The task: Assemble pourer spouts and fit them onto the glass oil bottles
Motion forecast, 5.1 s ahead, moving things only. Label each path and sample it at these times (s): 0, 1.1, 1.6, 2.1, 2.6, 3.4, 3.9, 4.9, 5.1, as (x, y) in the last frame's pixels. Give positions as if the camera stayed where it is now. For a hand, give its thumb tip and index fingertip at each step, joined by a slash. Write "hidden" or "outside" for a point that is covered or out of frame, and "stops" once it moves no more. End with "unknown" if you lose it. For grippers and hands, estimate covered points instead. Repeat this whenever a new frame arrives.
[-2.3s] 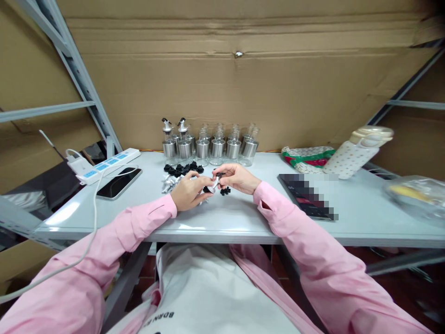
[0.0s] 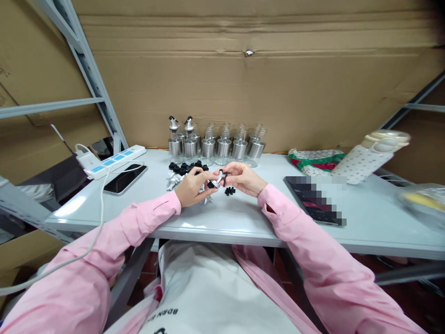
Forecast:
right hand: (226, 182)/(224, 172) (226, 176)/(221, 166) (226, 174)/(219, 166) (226, 177)/(217, 166) (226, 179)/(219, 168) (226, 178)/(222, 168) (226, 175)/(220, 167) stops

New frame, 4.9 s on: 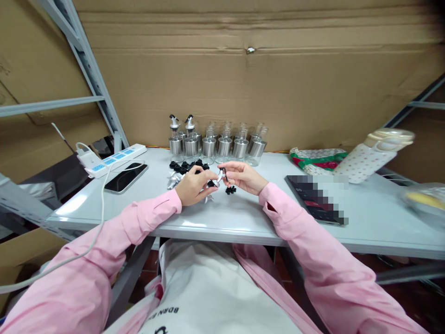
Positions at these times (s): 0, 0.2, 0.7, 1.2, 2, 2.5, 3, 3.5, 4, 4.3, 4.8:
silver pourer spout with black stopper and lever: (220, 177) (220, 177) (219, 177) (220, 180) (218, 177) (217, 178) (216, 177) (216, 176) (217, 173) (225, 166) (220, 172)
left hand: (217, 189)/(217, 181) (217, 189)/(217, 181) (217, 189)/(217, 181) (217, 190)/(218, 182) (216, 188)/(216, 179) (215, 186)/(215, 178) (215, 186)/(215, 179) (215, 186)/(216, 177) (216, 183)/(216, 172) (209, 173)/(209, 164) (213, 180)/(213, 171)
right hand: (227, 176)/(218, 167) (226, 177)/(218, 168) (227, 180)/(219, 168) (228, 182)/(222, 170) (226, 179)/(221, 168) (225, 178)/(220, 168) (223, 178)/(218, 167) (222, 179)/(214, 167) (220, 173)/(216, 169) (226, 163)/(220, 161) (216, 179)/(217, 157)

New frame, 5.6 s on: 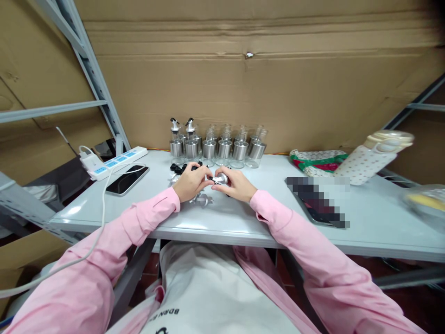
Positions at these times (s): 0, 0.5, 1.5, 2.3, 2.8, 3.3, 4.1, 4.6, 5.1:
silver pourer spout with black stopper and lever: (219, 179) (219, 181) (215, 127) (229, 173) (246, 153) (225, 165) (226, 172) (226, 175) (235, 92)
glass oil bottle with steel sleeve: (209, 149) (209, 149) (221, 150) (219, 210) (219, 206) (218, 207) (219, 211) (220, 209) (217, 132)
left hand: (214, 182)/(211, 178) (214, 182)/(211, 179) (203, 175)/(200, 162) (226, 227)/(232, 216) (221, 229)/(228, 217) (221, 230)/(230, 217) (218, 231)/(233, 219) (219, 236)/(233, 220) (222, 228)/(235, 215)
right hand: (211, 188)/(215, 179) (212, 188)/(213, 183) (213, 130)/(213, 129) (219, 173)/(221, 178) (251, 144)/(235, 155) (228, 154)/(217, 170) (223, 176)/(215, 177) (215, 193)/(214, 178) (226, 100)/(228, 93)

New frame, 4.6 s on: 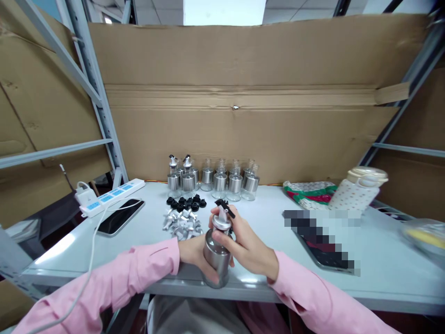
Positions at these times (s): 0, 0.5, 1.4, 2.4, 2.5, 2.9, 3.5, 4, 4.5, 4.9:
silver pourer spout with black stopper and lever: (222, 217) (226, 139) (205, 162) stops
glass oil bottle with steel sleeve: (217, 255) (212, 170) (205, 182) stops
silver pourer spout body: hidden hidden hidden (203, 235) (203, 234) (214, 228) (205, 221) (218, 219) (220, 223) (216, 221)
left hand: (217, 290)/(232, 266) (220, 279)/(234, 260) (221, 273)/(233, 259) (237, 283)/(253, 279) (238, 283)/(254, 279) (235, 280)/(248, 276) (235, 280)/(247, 277) (227, 240)/(238, 243) (229, 230)/(228, 246) (230, 225)/(229, 245)
right hand: (211, 237)/(210, 218) (219, 145)/(220, 138) (202, 168)/(205, 158) (211, 241)/(206, 235) (212, 238)/(208, 236) (221, 228)/(219, 226) (211, 222)/(211, 221) (219, 216)/(215, 215) (212, 216)/(209, 221) (214, 215)/(218, 213)

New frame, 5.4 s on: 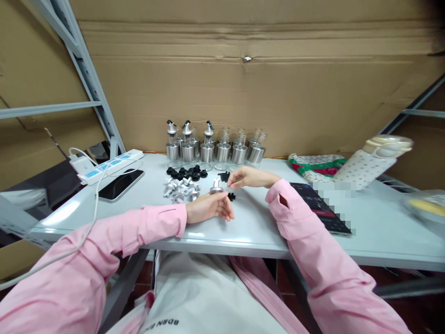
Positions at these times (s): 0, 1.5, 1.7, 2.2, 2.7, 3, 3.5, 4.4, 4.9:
silver pourer spout body: (216, 186) (217, 188) (218, 187) (217, 187) (216, 188) (217, 189) (217, 187) (223, 165) (222, 163)
small black spout lever cap: (227, 182) (221, 176) (221, 175) (218, 178) (220, 180) (222, 180) (222, 177) (231, 156) hidden
black ribbed stopper: hidden hidden hidden hidden hidden hidden hidden (182, 171) (195, 169)
left hand: (231, 191)/(229, 209) (232, 197)/(229, 210) (231, 198)/(227, 211) (230, 199)/(218, 209) (230, 198)/(218, 209) (231, 199)/(218, 209) (232, 193)/(221, 209) (189, 178)/(189, 171) (199, 172)/(201, 164)
right hand: (230, 190)/(229, 188) (220, 179)/(223, 179) (220, 181)/(223, 180) (221, 182)/(213, 180) (222, 180)/(214, 181) (225, 179)/(215, 170) (224, 178)/(221, 166) (232, 159)/(230, 152) (229, 162)/(225, 151)

